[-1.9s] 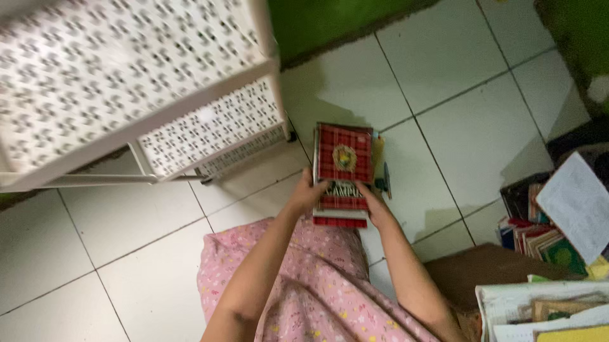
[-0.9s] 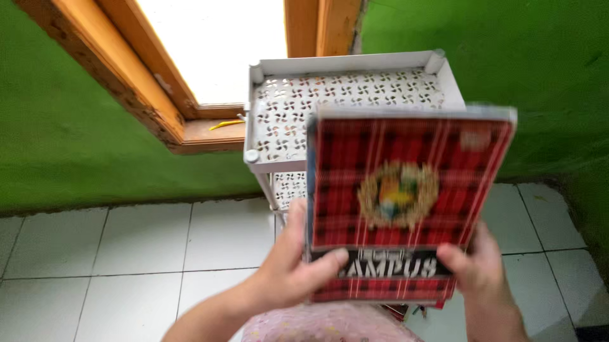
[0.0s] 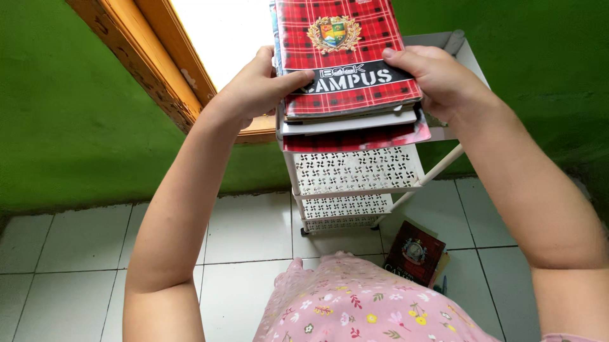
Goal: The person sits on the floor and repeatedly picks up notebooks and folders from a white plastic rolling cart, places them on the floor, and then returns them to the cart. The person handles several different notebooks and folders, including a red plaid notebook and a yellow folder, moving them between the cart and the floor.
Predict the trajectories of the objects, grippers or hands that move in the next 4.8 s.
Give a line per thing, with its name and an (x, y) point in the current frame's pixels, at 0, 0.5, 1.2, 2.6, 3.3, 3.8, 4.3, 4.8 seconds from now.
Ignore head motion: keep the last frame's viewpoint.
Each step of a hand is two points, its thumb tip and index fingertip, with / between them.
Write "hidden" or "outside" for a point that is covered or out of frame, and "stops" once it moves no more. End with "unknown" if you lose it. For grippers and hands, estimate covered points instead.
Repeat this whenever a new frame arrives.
bright red plaid notebook stack: (343, 59) (341, 68) (346, 75) stops
dark plaid Big Boss notebook stack: (414, 255) (414, 255) (414, 255) (414, 255) (405, 259) (408, 259) (453, 267) (440, 233)
left hand: (310, 74)/(286, 59) (314, 81)/(295, 76) (336, 173)/(332, 115) (381, 268)/(380, 257) (396, 258)/(388, 249) (406, 258)/(400, 255) (425, 266)/(429, 251) (401, 258)/(402, 230)
right hand: (391, 50)/(378, 60) (386, 56)/(378, 66) (377, 166)/(378, 120) (458, 279)/(452, 281) (429, 277)/(431, 278) (433, 271)/(428, 277) (445, 276)/(453, 264) (452, 263)/(475, 236)

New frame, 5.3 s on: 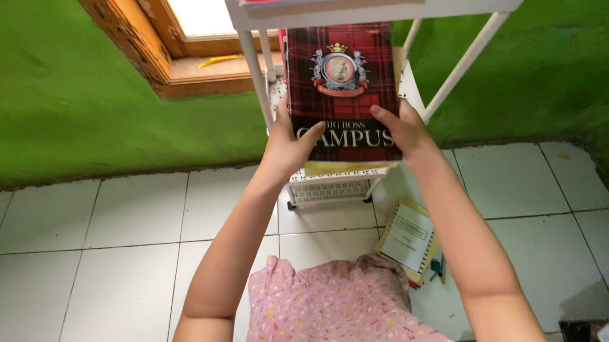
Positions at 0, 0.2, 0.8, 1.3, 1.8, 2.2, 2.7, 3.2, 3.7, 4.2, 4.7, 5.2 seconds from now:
dark plaid Big Boss notebook stack: (341, 93) (332, 81) (329, 82) (325, 81) (324, 107) stops
white spiral notebook with tan folder: (407, 239) (407, 239) (407, 239) (407, 239) (407, 239) (407, 239) (390, 232) (401, 217) (406, 225) (354, 210) (319, 155) (321, 161)
left hand: (323, 125)/(293, 88) (322, 107)/(288, 73) (321, 116)/(297, 85) (312, 113)/(299, 95) (414, 213)/(423, 202) (378, 240)/(373, 220) (372, 240)/(363, 226) (384, 224)/(377, 209) (388, 235)/(385, 215) (337, 235)/(326, 213) (302, 160)/(298, 143) (298, 148)/(301, 146)
right hand: (372, 108)/(374, 97) (364, 89)/(361, 90) (362, 91)/(385, 69) (399, 127)/(407, 114) (452, 211)/(456, 203) (418, 255)/(420, 256) (396, 261)/(410, 260) (399, 246)/(392, 245) (413, 254)/(410, 248) (377, 238)/(378, 223) (338, 150)/(342, 146) (332, 150)/(339, 142)

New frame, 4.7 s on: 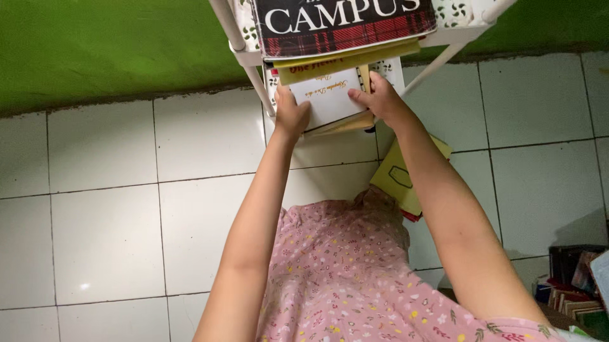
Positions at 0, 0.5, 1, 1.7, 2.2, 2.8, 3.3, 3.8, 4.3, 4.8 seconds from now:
yellow and red folder stack: (404, 176) (404, 176) (404, 176) (404, 176) (411, 174) (437, 148) (369, 187) (325, 150) (318, 139) (317, 140)
left hand: (304, 103)/(298, 81) (299, 85)/(303, 82) (334, 117)/(326, 103) (373, 185)/(365, 172) (383, 180)/(374, 173) (410, 159)/(398, 145) (343, 202)/(337, 193) (300, 148)/(296, 144) (287, 131)/(290, 131) (288, 129)/(286, 126)
right hand: (350, 91)/(354, 84) (342, 90)/(351, 77) (407, 124)/(428, 103) (416, 215)/(410, 220) (412, 206)/(404, 212) (429, 190)/(427, 188) (386, 222)/(384, 213) (344, 153)/(347, 144) (333, 122)/(328, 117) (337, 119)/(334, 119)

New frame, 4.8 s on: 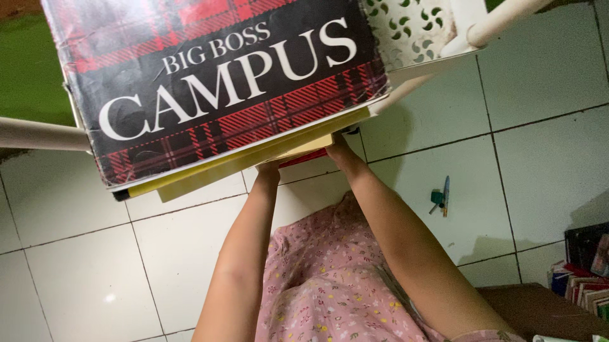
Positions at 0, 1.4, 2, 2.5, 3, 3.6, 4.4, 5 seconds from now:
yellow and red folder stack: (300, 152) (320, 154) stops
blue pen and pencil: (446, 196) (422, 196) (412, 187) (446, 128) outside hidden hidden (551, 163)
small green sharpener: (437, 198) (419, 207) (400, 197) (421, 182) hidden hidden hidden (385, 63)
left hand: (267, 139)/(266, 134) (417, 211)/(425, 200) (402, 205)/(405, 189) (426, 206)/(421, 155) unknown
right hand: (319, 122)/(317, 120) (414, 216)/(426, 207) (406, 205)/(416, 196) (443, 190)/(455, 155) outside outside (454, 5)/outside unknown

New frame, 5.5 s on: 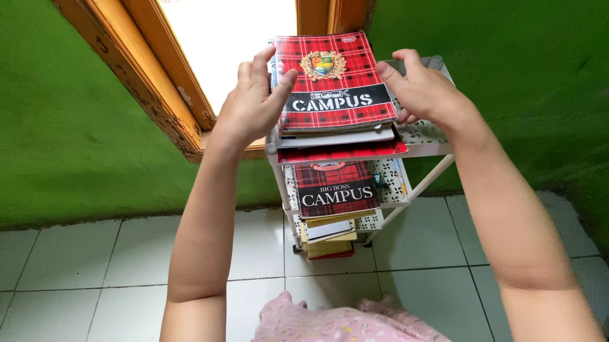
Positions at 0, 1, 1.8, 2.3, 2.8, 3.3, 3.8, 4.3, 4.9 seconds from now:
bright red plaid notebook stack: (329, 85) (347, 82) (546, 244) (459, 294) (426, 288) (418, 287) (440, 286) stops
dark plaid Big Boss notebook stack: (335, 187) (335, 187) (335, 187) (335, 187) (335, 187) (335, 187) (335, 187) (335, 187) (359, 147)
left hand: (295, 75)/(269, 50) (313, 76)/(289, 32) (482, 262)/(500, 233) (436, 291)/(432, 259) (412, 281)/(409, 264) (409, 282)/(399, 268) (378, 254)/(382, 244) (348, 153)/(336, 127) (352, 150)/(331, 125)
right hand: (379, 66)/(399, 56) (390, 71)/(377, 76) (557, 290)/(579, 255) (471, 310)/(482, 302) (437, 299)/(447, 298) (432, 300)/(433, 295) (448, 269)/(451, 262) (398, 159)/(412, 142) (388, 146)/(398, 138)

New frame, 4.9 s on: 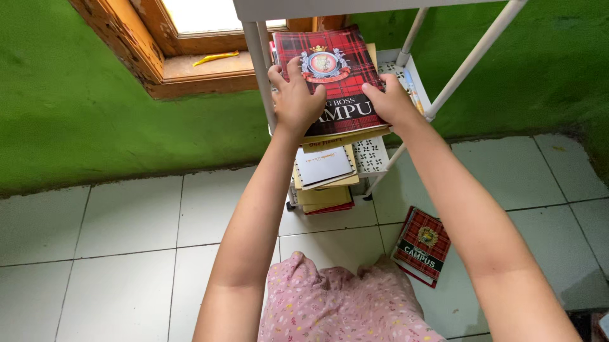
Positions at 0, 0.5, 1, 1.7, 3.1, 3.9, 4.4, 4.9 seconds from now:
dark plaid Big Boss notebook stack: (328, 84) (347, 107) (414, 215) (428, 247) (429, 214) stops
white spiral notebook with tan folder: (324, 165) (324, 165) (324, 165) (324, 165) (324, 165) (319, 153) (332, 159) (387, 238)
left hand: (322, 90)/(295, 58) (346, 125)/(320, 88) (411, 254)/(394, 213) (411, 252)/(416, 237) (366, 212)/(368, 199) (305, 140)/(279, 131) (336, 175)/(307, 151) (388, 263)/(369, 230)
right hand: (365, 85)/(378, 77) (394, 115)/(407, 95) (457, 239)/(470, 215) (446, 267)/(446, 260) (427, 228)/(433, 221) (331, 131)/(348, 124) (353, 157)/(367, 150) (409, 246)/(418, 242)

